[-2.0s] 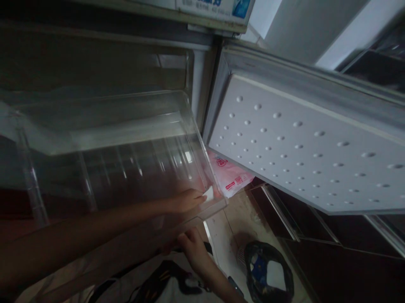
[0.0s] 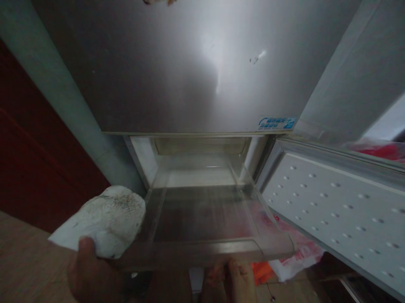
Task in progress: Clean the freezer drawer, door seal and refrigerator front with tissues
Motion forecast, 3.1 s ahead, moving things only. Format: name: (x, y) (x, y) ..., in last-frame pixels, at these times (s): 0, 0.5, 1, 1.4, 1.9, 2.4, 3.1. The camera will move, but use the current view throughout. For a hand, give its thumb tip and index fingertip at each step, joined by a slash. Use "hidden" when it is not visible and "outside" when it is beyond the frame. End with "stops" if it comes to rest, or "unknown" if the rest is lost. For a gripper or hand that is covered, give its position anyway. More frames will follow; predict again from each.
white tissue: (129, 197) (89, 201) (139, 189) (169, 189) (134, 186) (182, 188) (150, 187)
clear plastic freezer drawer: (206, 215) (203, 196) (203, 189) (201, 187) stops
right hand: (226, 252)/(215, 275) (218, 222)/(212, 242) (218, 208)/(211, 218) (214, 205)/(205, 212) (215, 206)/(205, 214) unknown

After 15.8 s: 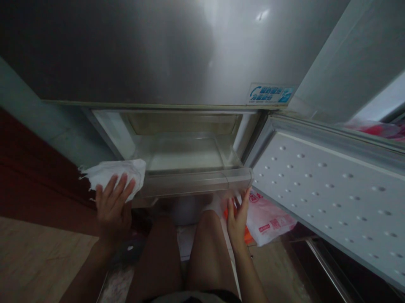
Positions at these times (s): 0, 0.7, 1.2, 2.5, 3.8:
white tissue: (116, 178) (230, 170) (249, 172) (117, 191) (238, 182)
left hand: (130, 197)/(133, 183) (241, 192)/(247, 178) (252, 194)/(260, 182) (134, 204)/(143, 195) (243, 200)/(251, 186)

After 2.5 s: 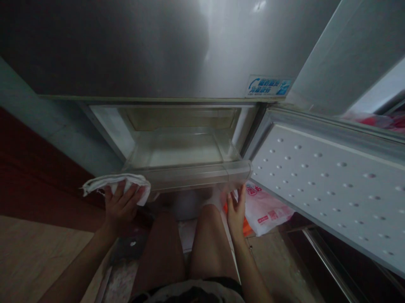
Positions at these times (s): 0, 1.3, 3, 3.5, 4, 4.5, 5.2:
white tissue: (118, 186) (237, 175) (242, 173) (165, 180) (117, 182) (182, 180) (242, 171)
left hand: (136, 199)/(145, 190) (242, 191)/(250, 178) (246, 191)/(254, 178) (170, 196)/(183, 185) (145, 199)/(141, 185) (195, 194)/(202, 182) (246, 189)/(254, 178)

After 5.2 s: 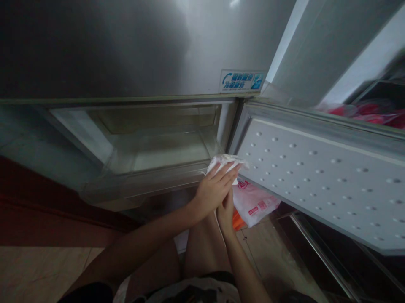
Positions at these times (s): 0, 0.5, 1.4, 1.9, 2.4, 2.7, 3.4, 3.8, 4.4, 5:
white tissue: (226, 167) (151, 181) (192, 170) (227, 167) (161, 180) (87, 193) (221, 167) (215, 167) (91, 205) (93, 209)
clear plastic freezer drawer: (161, 166) (163, 163) (163, 164) (162, 165) (161, 165) (168, 163) (164, 163) (163, 164) (168, 164) (169, 164)
left hand: (231, 184)/(238, 172) (157, 198)/(170, 187) (203, 189)/(212, 179) (233, 186)/(240, 176) (168, 196)/(181, 185) (117, 206)/(118, 197) (229, 187)/(236, 176) (221, 187)/(228, 177) (121, 214)/(121, 201) (108, 208)/(107, 200)

